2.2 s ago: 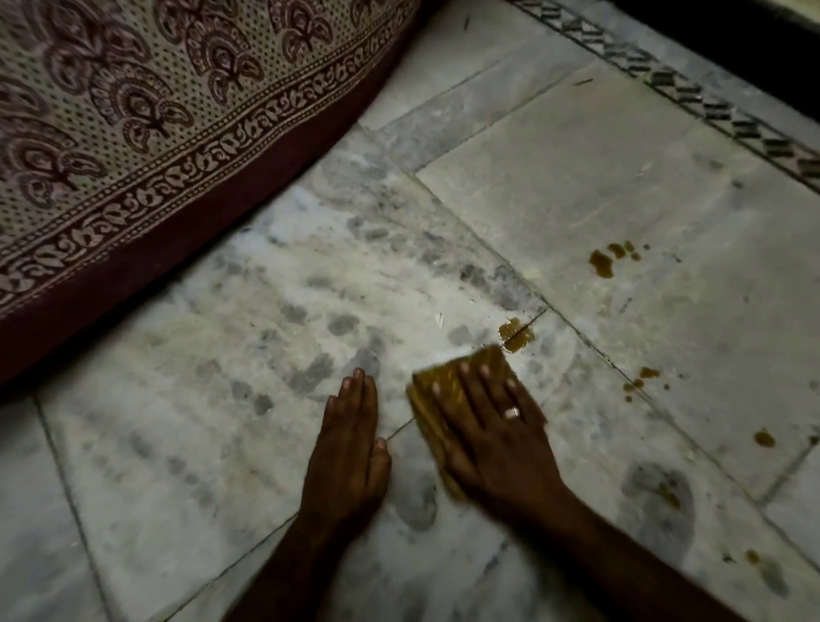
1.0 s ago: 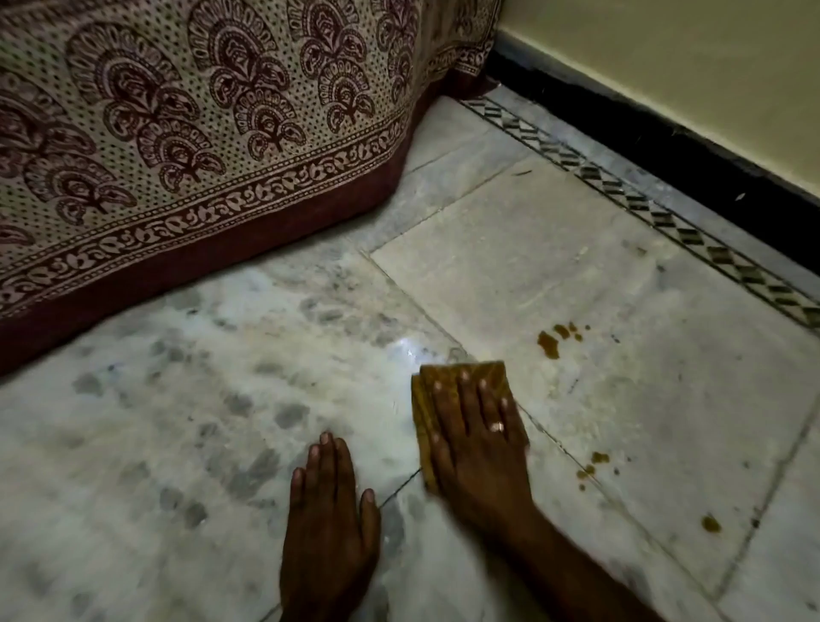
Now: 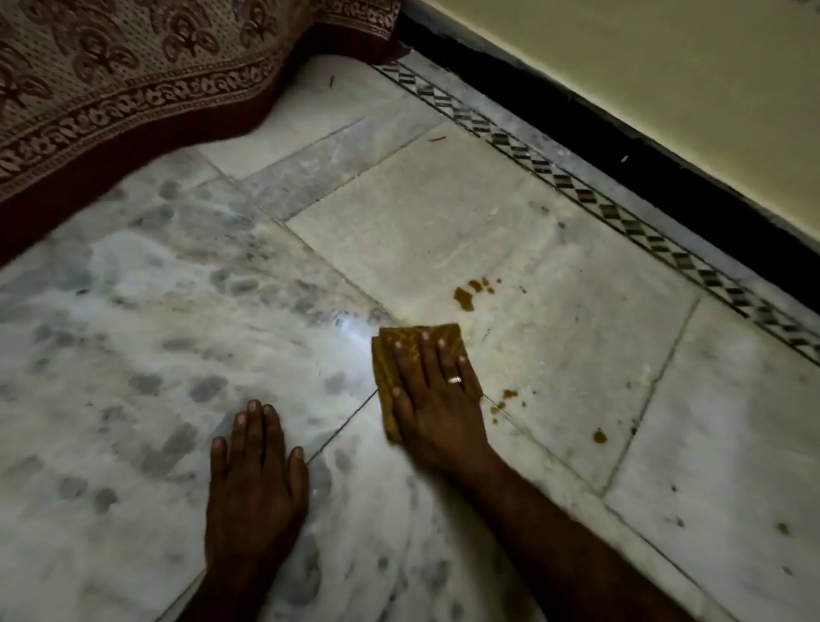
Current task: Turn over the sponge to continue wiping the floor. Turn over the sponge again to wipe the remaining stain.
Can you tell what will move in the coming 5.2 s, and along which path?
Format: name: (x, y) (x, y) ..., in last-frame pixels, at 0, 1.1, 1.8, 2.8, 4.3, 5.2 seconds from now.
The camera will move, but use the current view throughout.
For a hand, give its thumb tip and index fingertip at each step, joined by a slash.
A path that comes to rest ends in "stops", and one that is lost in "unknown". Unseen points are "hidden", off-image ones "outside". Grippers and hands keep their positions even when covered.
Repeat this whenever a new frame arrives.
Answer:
yellow patterned cloth: (424, 378) (560, 509) outside outside outside outside
left hand: (288, 453)/(257, 416) (415, 460)/(389, 412) (525, 572)/(514, 508) outside/(716, 607) outside outside
right hand: (405, 388)/(411, 342) (529, 513)/(550, 462) outside/(570, 573) outside outside outside

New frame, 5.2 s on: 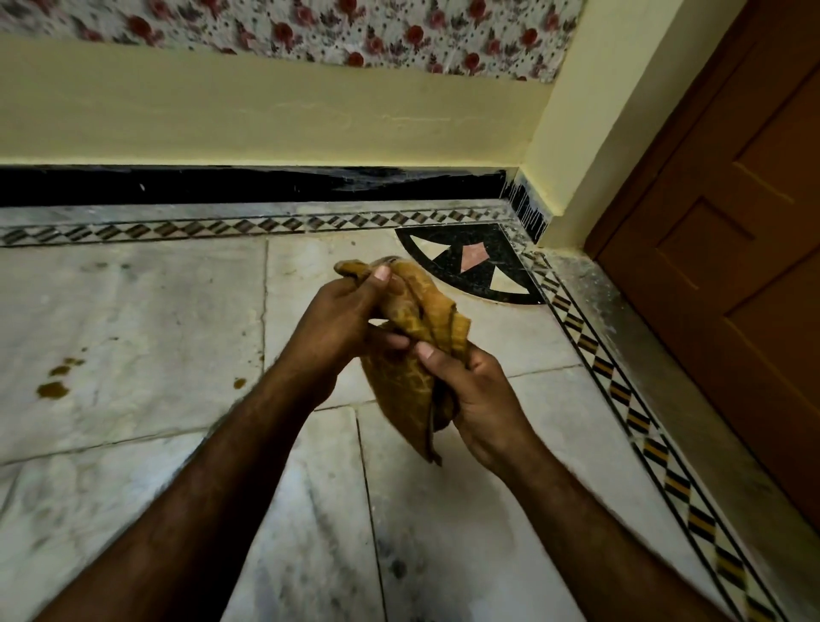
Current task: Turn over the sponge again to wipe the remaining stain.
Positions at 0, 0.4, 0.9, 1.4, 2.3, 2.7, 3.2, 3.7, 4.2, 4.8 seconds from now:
yellow patterned cloth: (413, 346) (398, 348) (449, 350) (423, 349) (421, 364) (408, 373) (409, 372) (442, 393) (466, 359) (467, 386)
left hand: (387, 264)/(408, 284) (325, 259)/(345, 285) (350, 317)/(344, 321) (351, 318)/(355, 296) (374, 408)/(404, 385) (388, 383)/(408, 353) (412, 386)/(431, 350) (456, 426)/(439, 381) (410, 382)/(392, 354) (406, 378)/(389, 351)
right hand: (417, 346)/(409, 336) (434, 378)/(435, 321) (500, 301)/(505, 246) (494, 344)/(483, 302) (472, 325)/(471, 315) (439, 375)/(435, 363) (443, 351)/(421, 377) (452, 404)/(431, 388) (457, 355)/(465, 345) (446, 392)/(459, 362)

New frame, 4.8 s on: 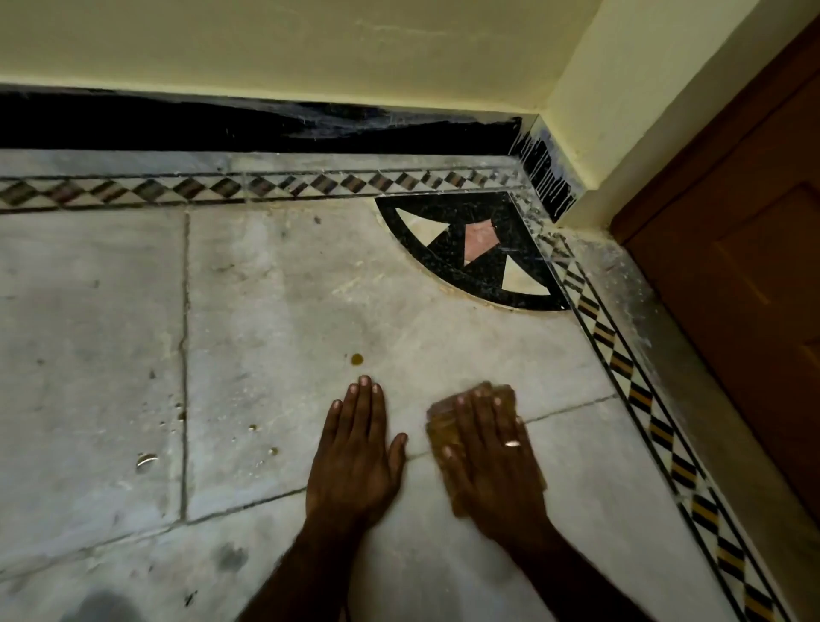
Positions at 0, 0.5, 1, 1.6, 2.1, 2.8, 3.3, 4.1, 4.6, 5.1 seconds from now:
yellow patterned cloth: (482, 442) (455, 390) (409, 371) (255, 422) (192, 458) (183, 433) (156, 376) outside outside outside
left hand: (398, 435)/(373, 390) (381, 426)/(357, 389) (332, 475)/(299, 432) (207, 507)/(173, 467) (112, 525)/(80, 485) (32, 526)/outside outside outside outside outside
right hand: (453, 450)/(470, 406) (430, 381)/(449, 345) (378, 364)/(394, 326) (215, 440)/(210, 389) (151, 486)/(138, 434) (149, 459)/(132, 414) (131, 395)/(102, 342) outside outside outside

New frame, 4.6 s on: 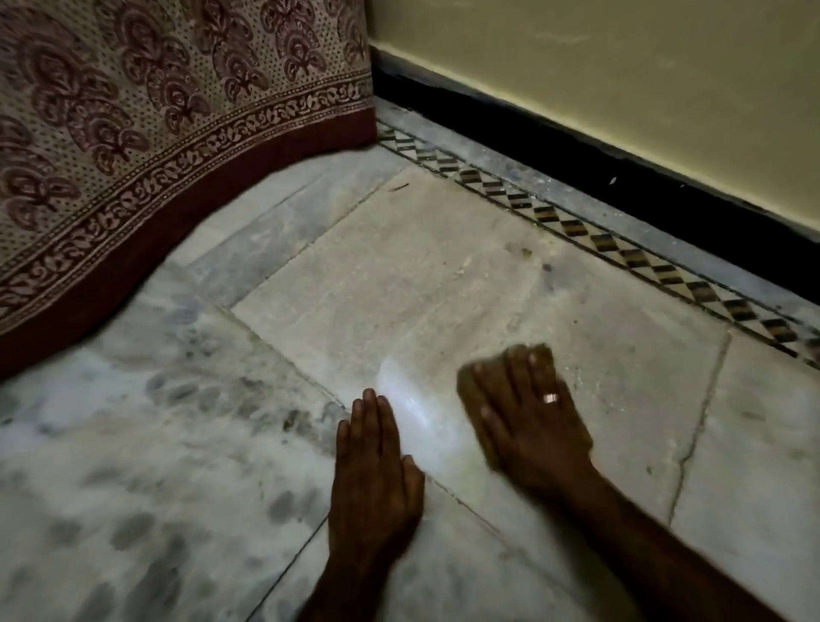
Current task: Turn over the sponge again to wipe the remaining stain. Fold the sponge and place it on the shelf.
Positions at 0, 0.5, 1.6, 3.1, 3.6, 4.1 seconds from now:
yellow patterned cloth: (520, 404) (483, 362) outside outside outside hidden
left hand: (399, 457)/(379, 404) (359, 499)/(330, 451) (352, 519)/(338, 485) outside outside unknown
right hand: (489, 409)/(486, 360) (453, 357)/(449, 319) outside outside unknown

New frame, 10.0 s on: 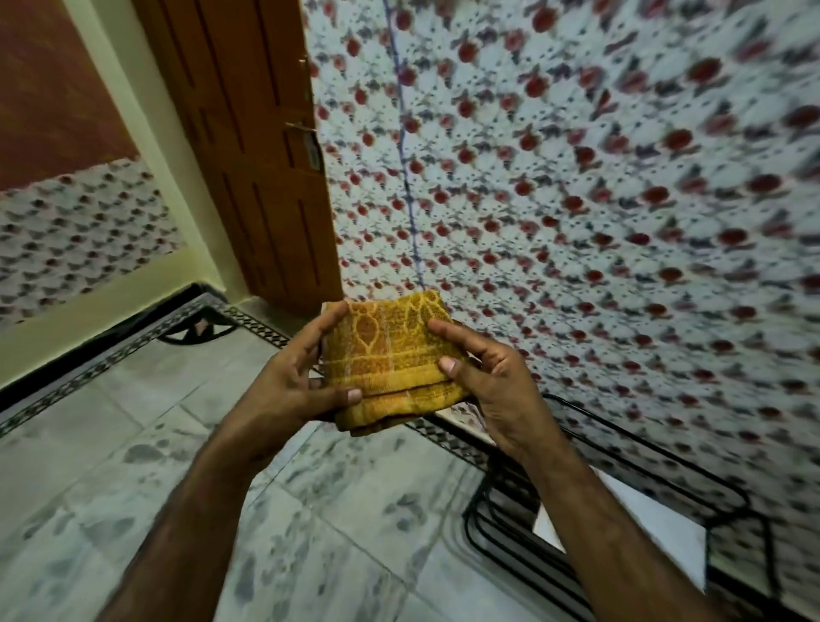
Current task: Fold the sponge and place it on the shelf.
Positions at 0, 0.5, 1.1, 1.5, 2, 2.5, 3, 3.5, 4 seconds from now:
yellow patterned cloth: (392, 360) (601, 372) (691, 417) (696, 461) (687, 510) (673, 546) (663, 551) stops
left hand: (360, 392)/(344, 303) (568, 397)/(566, 317) (657, 428)/(674, 366) (662, 467)/(683, 416) (661, 514)/(674, 471) (657, 548)/(660, 505) (650, 555)/(648, 512) (661, 553)/(640, 536) (657, 552)/(637, 540)
right hand: (440, 364)/(431, 324) (642, 390)/(643, 351) (731, 449)/(737, 413) (729, 493)/(731, 460) (715, 540)/(720, 508) (701, 574)/(700, 548) (693, 580)/(689, 553) (675, 556)/(679, 560) (666, 570)/(681, 558)

